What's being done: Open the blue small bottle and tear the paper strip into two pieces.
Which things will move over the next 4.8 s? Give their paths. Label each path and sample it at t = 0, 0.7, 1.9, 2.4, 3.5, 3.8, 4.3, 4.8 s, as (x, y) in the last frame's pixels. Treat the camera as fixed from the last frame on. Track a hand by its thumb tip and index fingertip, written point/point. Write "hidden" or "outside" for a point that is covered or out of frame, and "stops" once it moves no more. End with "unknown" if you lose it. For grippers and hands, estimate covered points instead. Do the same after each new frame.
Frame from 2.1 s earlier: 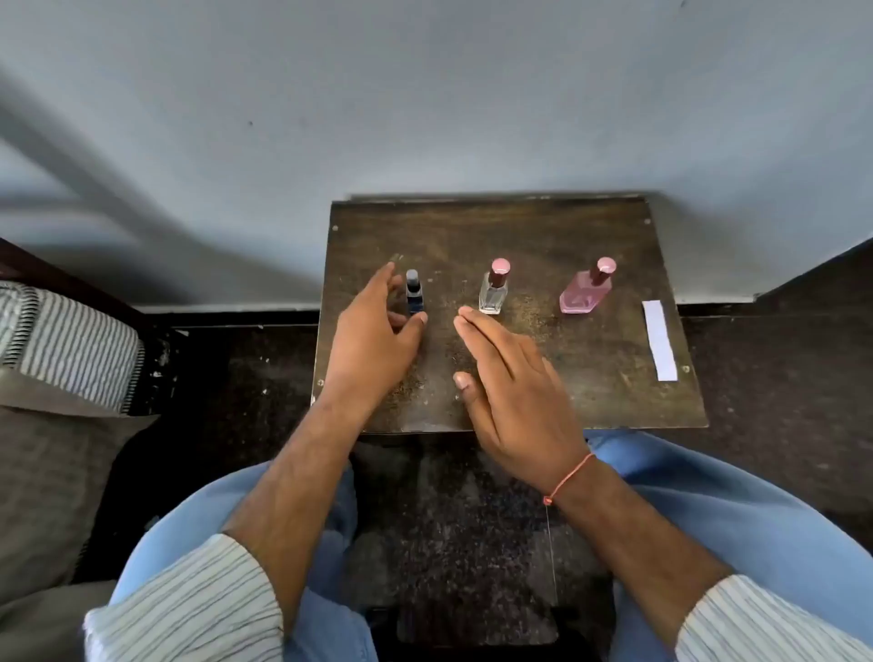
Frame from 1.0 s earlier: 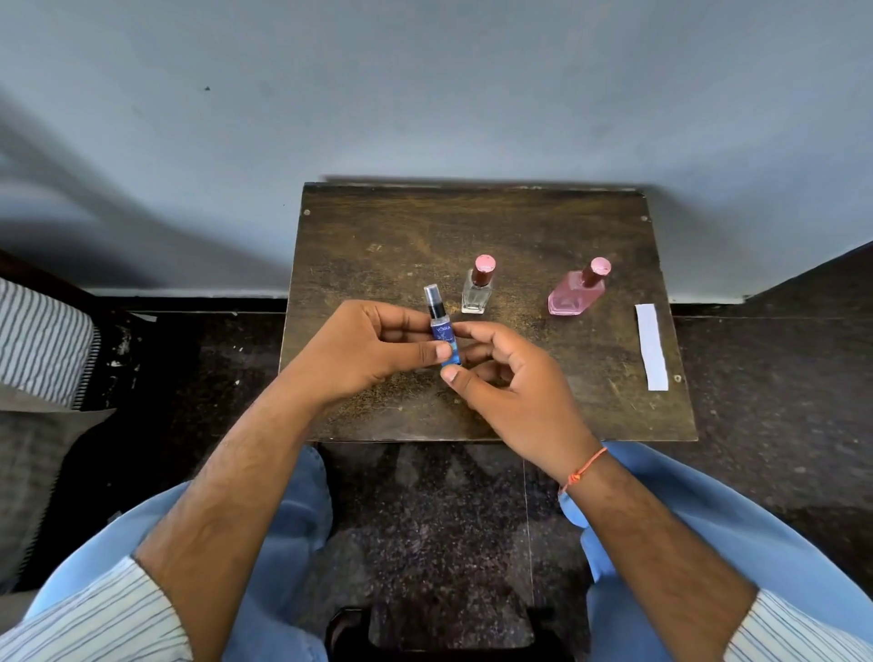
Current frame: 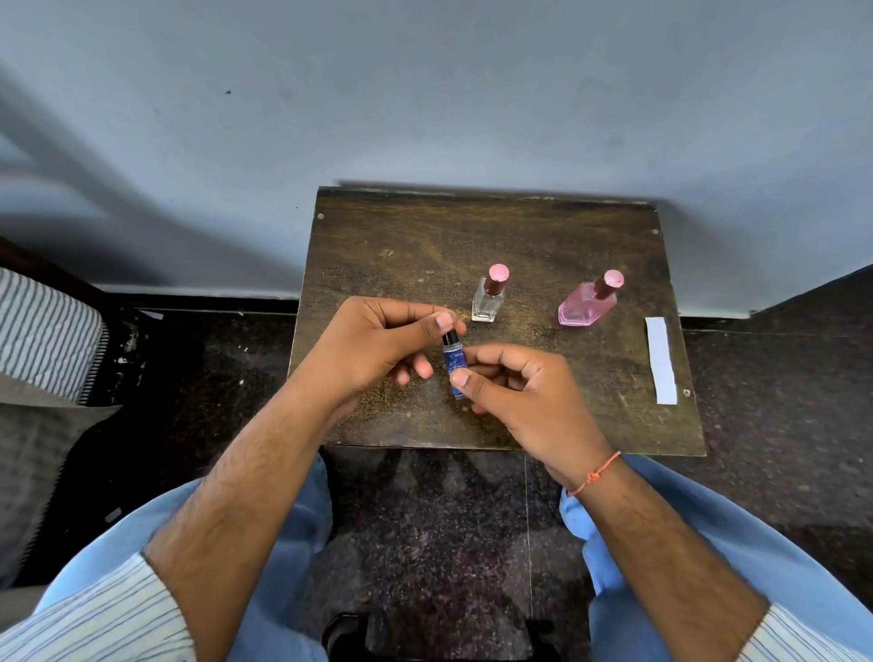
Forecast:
small blue spray bottle: (454, 362) (460, 362) (499, 384) (499, 386) hidden hidden hidden hidden
small clear plastic cap: (447, 325) (451, 325) (407, 290) stops
left hand: (442, 321)/(452, 328) (449, 317)/(461, 325) (411, 290)/(409, 280) (416, 294)/(409, 277) (654, 412)/(657, 423) (632, 388)/(626, 403) (626, 381)/(627, 393) (610, 405)/(617, 424)
right hand: (456, 378)/(457, 355) (460, 379)/(459, 358) (501, 401)/(506, 379) (505, 412)/(501, 362) (654, 369)/(674, 386) (652, 370)/(666, 381) (670, 381)/(689, 377) (665, 385)/(659, 359)

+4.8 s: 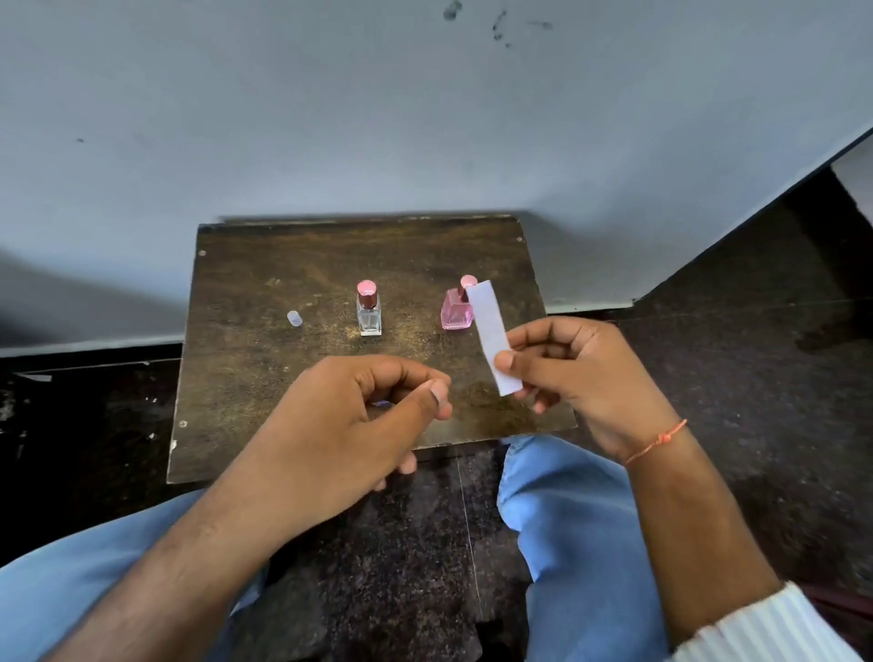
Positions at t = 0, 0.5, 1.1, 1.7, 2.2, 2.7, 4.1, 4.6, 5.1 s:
white paper strip: (494, 338) (394, 368) (361, 336) (368, 337) (369, 337) (370, 338) (392, 328) stops
left hand: (439, 386)/(451, 402) (371, 352)/(412, 343) (354, 308)/(398, 302) (362, 309)/(400, 301) (363, 311)/(401, 304) (368, 317)/(406, 324) (377, 320)/(412, 356) (378, 322)/(409, 371) (381, 322)/(419, 363)
right hand: (504, 367)/(504, 346) (414, 394)/(418, 378) (395, 386)/(406, 335) (401, 390)/(407, 343) (406, 388)/(411, 350) (407, 379)/(406, 356) (400, 385)/(416, 354) stops

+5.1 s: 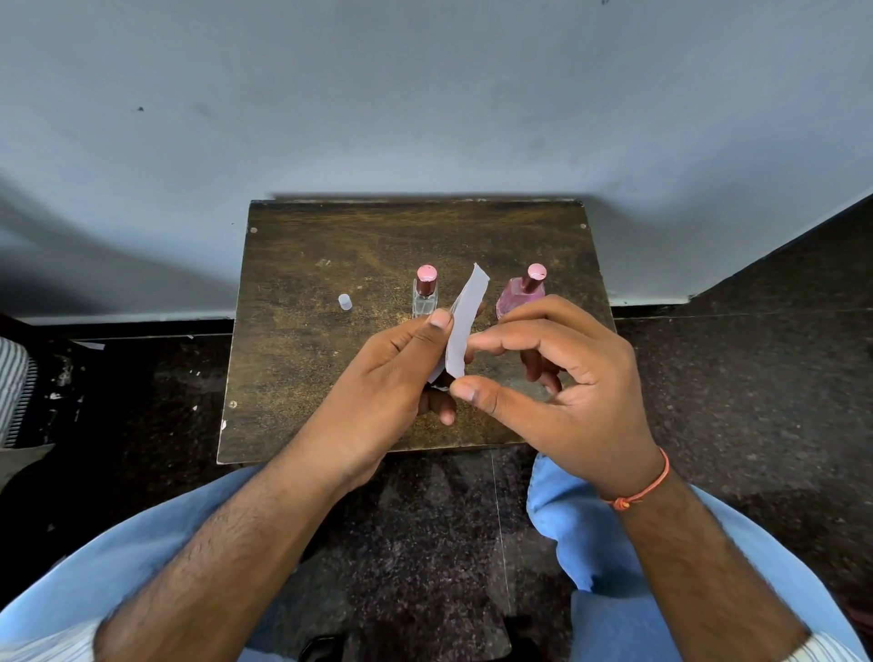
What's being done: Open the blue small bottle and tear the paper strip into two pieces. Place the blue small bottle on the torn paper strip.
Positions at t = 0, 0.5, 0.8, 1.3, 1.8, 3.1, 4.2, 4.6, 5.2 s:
white paper strip: (464, 319) (465, 320) (467, 331) (464, 363) (473, 348) (482, 341) (587, 414) (589, 340) (585, 344)
white paper strip: hidden hidden hidden hidden hidden (553, 303) (682, 266) (703, 286) (615, 309)
left hand: (447, 312)/(493, 361) (454, 310)/(492, 356) (451, 318)/(475, 373) (461, 334)/(503, 370) (466, 327)/(495, 378) (464, 344)/(492, 372) (585, 417)/(596, 444) (601, 350)/(580, 340) (577, 310)/(611, 337)
right hand: (468, 382)/(486, 347) (475, 380)/(491, 345) (464, 389)/(482, 331) (462, 396)/(463, 360) (487, 369)/(486, 353) (604, 283)/(612, 266) (713, 274)/(741, 253) (706, 293)/(714, 288) (641, 320)/(641, 320)

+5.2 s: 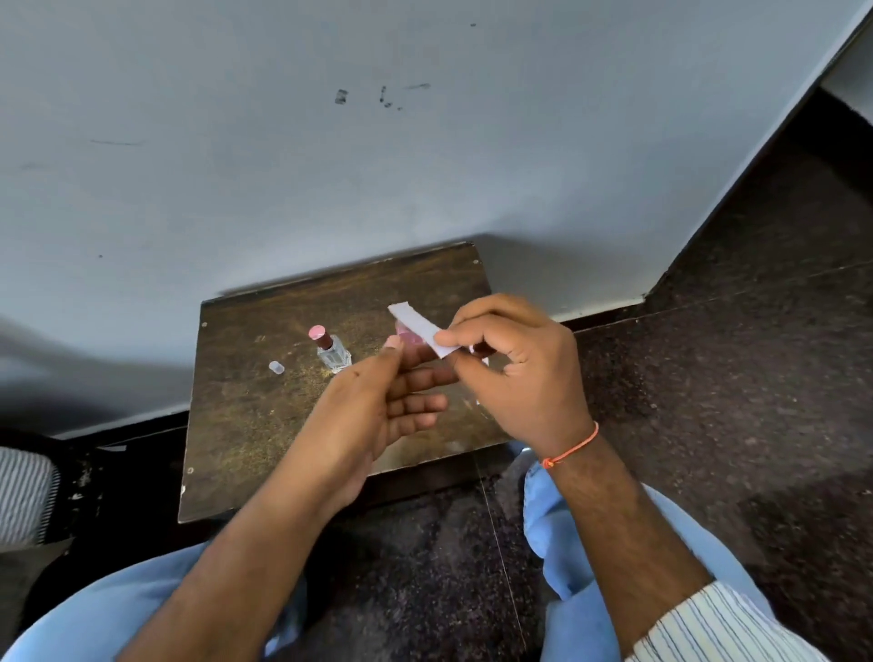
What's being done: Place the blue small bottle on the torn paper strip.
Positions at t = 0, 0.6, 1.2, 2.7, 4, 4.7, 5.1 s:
small blue spray bottle: (347, 422) (347, 422) (350, 423) (373, 387) hidden hidden hidden
white paper strip: (427, 332) (265, 395) (275, 384) (316, 401) (334, 419) stops
left hand: (398, 338)/(441, 354) (270, 402)/(291, 411) (274, 391)/(296, 401) (314, 406)/(335, 413) (335, 422)/(344, 446) stops
right hand: (452, 336)/(449, 336) (341, 415)/(339, 371) (351, 434)/(346, 413) (366, 335)/(362, 390) (333, 378)/(358, 421) (339, 379)/(342, 429) (332, 378)/(338, 427)

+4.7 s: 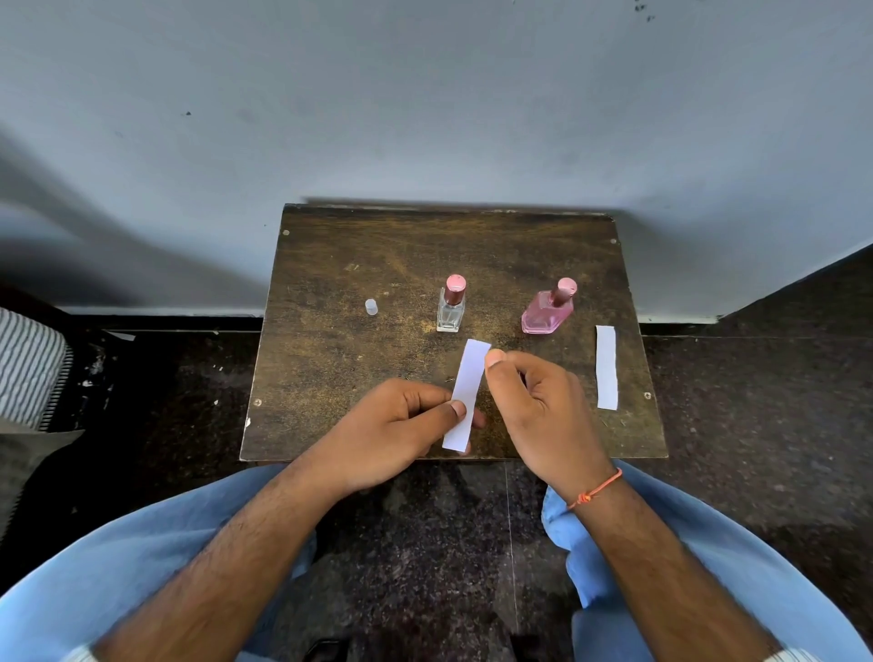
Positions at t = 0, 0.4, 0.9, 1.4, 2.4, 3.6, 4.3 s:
small blue spray bottle: hidden hidden hidden (516, 375) (457, 373) (397, 340) (381, 308)
white paper strip: (467, 394) (466, 394) (465, 393) (458, 383) (395, 386) (361, 366) (358, 375)
left hand: (463, 397)/(481, 433) (461, 396)/(480, 432) (460, 395)/(479, 432) (449, 390)/(466, 425) (391, 375)/(391, 383) (363, 350)/(342, 366) (355, 353)/(343, 365)
right hand: (489, 350)/(493, 415) (481, 348)/(491, 412) (485, 353)/(485, 413) (458, 374)/(479, 392) (411, 375)/(408, 379) (373, 346)/(391, 354) (366, 304)/(372, 298)

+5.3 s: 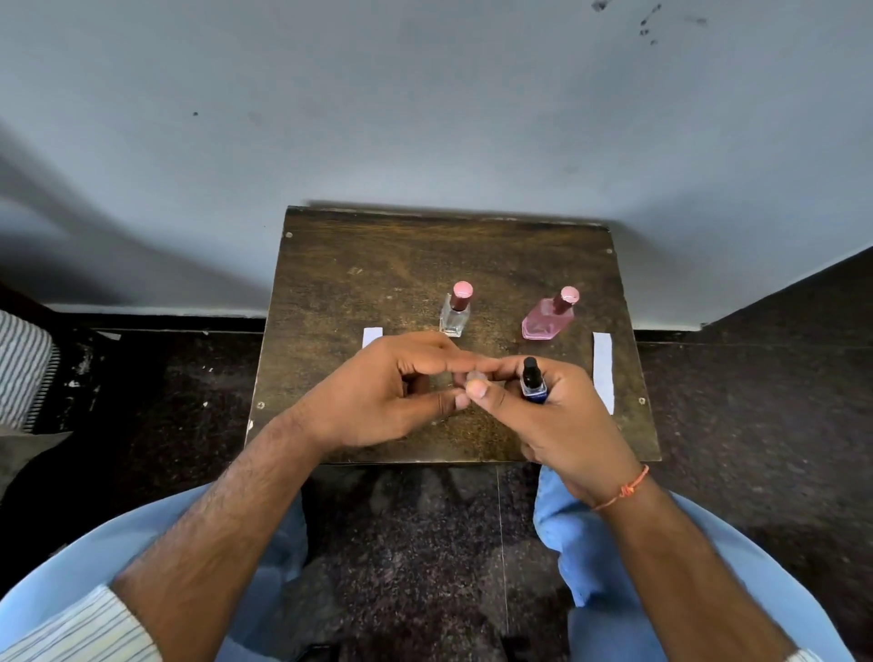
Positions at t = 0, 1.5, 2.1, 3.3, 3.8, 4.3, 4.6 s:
small blue spray bottle: (533, 384) (496, 379) (496, 395) (389, 331) (370, 320) (369, 321) (369, 329)
small clear plastic cap: (473, 379) (443, 371) (451, 388) (399, 315) (374, 306) stops
left hand: (465, 395)/(490, 354) (446, 391)/(451, 360) (449, 410)/(455, 375) (377, 346)/(382, 327) (358, 332)/(368, 309) (361, 339)/(366, 316) (354, 342)/(354, 314)
right hand: (483, 391)/(475, 390) (485, 390)/(471, 371) (485, 404)/(472, 378) (393, 346)/(396, 328) (373, 329)/(370, 319) (376, 332)/(371, 314) (391, 348)/(397, 318)

